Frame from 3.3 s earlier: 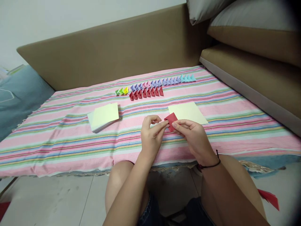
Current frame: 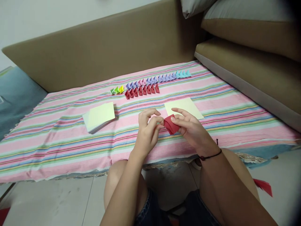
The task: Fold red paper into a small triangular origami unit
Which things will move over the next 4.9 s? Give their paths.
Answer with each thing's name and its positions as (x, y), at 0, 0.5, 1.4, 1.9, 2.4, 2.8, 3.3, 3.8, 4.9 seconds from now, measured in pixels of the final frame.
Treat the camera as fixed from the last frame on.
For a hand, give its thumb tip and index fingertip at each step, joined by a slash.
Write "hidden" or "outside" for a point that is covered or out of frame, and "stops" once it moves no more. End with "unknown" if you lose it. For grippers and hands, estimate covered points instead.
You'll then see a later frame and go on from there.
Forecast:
red origami paper: (171, 125) (172, 124) (166, 123) (160, 125) (163, 122) (166, 122) (164, 128) (164, 127) (166, 129)
left hand: (163, 124)/(165, 125) (163, 129)/(170, 129) (167, 124)/(163, 128) (163, 124)/(161, 124) (163, 123)/(162, 122) (165, 123)/(167, 124) (165, 123)/(162, 117) (164, 123)/(163, 122) (170, 129)/(168, 131)
right hand: (172, 118)/(172, 110) (173, 117)/(175, 108) (163, 131)/(168, 113) (162, 134)/(163, 116) (164, 127)/(167, 122) (167, 124)/(169, 113) (168, 124)/(168, 122) (166, 129)/(168, 116) (168, 123)/(167, 125)

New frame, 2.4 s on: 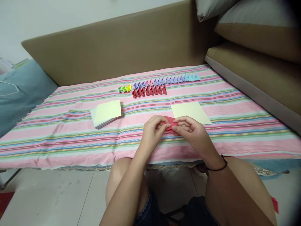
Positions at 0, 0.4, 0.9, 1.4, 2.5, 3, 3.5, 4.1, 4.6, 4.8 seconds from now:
red origami paper: (171, 123) (174, 123) (172, 129) (172, 128) (173, 131) (174, 121) (175, 124) (171, 123) (173, 126) (173, 125)
left hand: (171, 124)/(170, 123) (173, 124)/(175, 125) (174, 125)/(170, 118) (173, 124)/(171, 123) (177, 131)/(175, 132) (175, 128)/(178, 121) (173, 126)/(174, 118) (173, 125)/(167, 122) (172, 126)/(174, 121) (171, 125)/(174, 121)
right hand: (172, 128)/(175, 123) (175, 125)/(177, 115) (176, 125)/(176, 123) (174, 130)/(176, 118) (176, 124)/(174, 126) (175, 122)/(173, 118) (176, 126)/(172, 120) (179, 125)/(173, 122) stops

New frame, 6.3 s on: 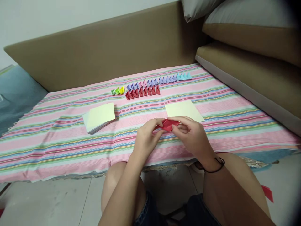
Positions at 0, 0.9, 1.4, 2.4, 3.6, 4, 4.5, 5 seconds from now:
red origami paper: (169, 125) (165, 126) (166, 126) (164, 131) (165, 132) (162, 131) (163, 128) (161, 132)
left hand: (166, 130)/(165, 127) (169, 132)/(165, 118) (170, 129)/(166, 123) (168, 128)/(165, 128) (167, 129)/(164, 129) (163, 127)/(162, 127) (164, 129)/(163, 132) (165, 133)/(165, 140)
right hand: (174, 126)/(167, 120) (170, 126)/(166, 128) (166, 128)/(163, 127) (170, 121)/(167, 123) (168, 125)/(168, 127) (164, 126)/(166, 127) (168, 125)/(166, 123) (167, 129)/(164, 130)

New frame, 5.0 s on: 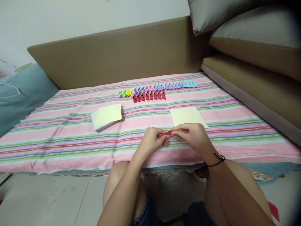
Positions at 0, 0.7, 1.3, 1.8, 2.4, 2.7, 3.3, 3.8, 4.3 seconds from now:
red origami paper: (167, 134) (171, 133) (169, 135) (169, 130) (172, 130) (174, 131) (171, 134) stops
left hand: (171, 136)/(170, 142) (169, 135)/(167, 140) (170, 129)/(170, 134) (174, 129)/(174, 134) (175, 131)/(178, 127) (174, 133)/(180, 129) (173, 130)/(174, 135) (170, 130)/(172, 137) (165, 129)/(166, 129)
right hand: (173, 131)/(170, 132) (173, 127)/(171, 129) (174, 123)/(171, 123) (172, 126)/(169, 123) (176, 127)/(172, 122) (176, 129)/(173, 124) (174, 130)/(170, 128) (171, 130)/(168, 128) (171, 127)/(167, 127)

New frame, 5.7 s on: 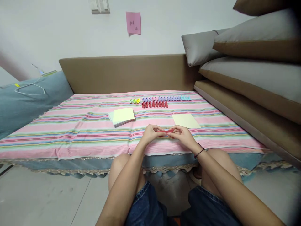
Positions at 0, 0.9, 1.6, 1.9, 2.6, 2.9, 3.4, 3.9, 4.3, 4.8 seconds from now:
red origami paper: (168, 132) (169, 127) (171, 116) (167, 115) (169, 103) stops
pale yellow paper sheet: (186, 121) (186, 121) (186, 121) (186, 121) (186, 121) (186, 121) (186, 121) (184, 122) (174, 105) (168, 109)
left hand: (168, 134)/(165, 133) (168, 126)/(168, 125) (169, 113)/(169, 112) (163, 110)/(163, 110) (156, 113)/(157, 113) (156, 112)/(157, 113) (156, 113)/(156, 113) (158, 114)/(155, 109) (160, 109)/(156, 109) (161, 107)/(161, 112)
right hand: (168, 134)/(168, 131) (172, 125)/(171, 127) (180, 116)/(178, 116) (175, 116)/(174, 117) (171, 105)/(172, 104) (170, 106)/(171, 105) (170, 106)/(171, 105) (186, 117)/(191, 117) (178, 102)/(177, 105) (175, 108)/(175, 107)

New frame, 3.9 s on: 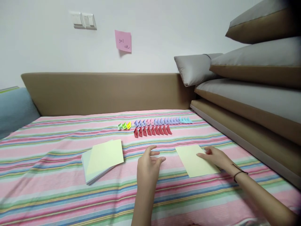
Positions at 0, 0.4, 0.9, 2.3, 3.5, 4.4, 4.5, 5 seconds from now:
pale yellow paper sheet: (197, 160) (189, 148) (183, 158) (177, 153) (192, 159) (190, 162) stops
left hand: (163, 158)/(157, 148) (166, 153)/(158, 148) (170, 155)/(168, 158) (173, 146)/(166, 137) (184, 148)/(187, 148) (182, 149)/(183, 146) (182, 149)/(183, 147) (178, 146)/(182, 145)
right hand: (198, 153)/(202, 151) (193, 143)/(189, 142) (192, 155)/(188, 146) (180, 168)/(174, 155) (188, 157)/(184, 151) (188, 156)/(184, 153) (188, 155)/(184, 153) (188, 159)/(182, 153)

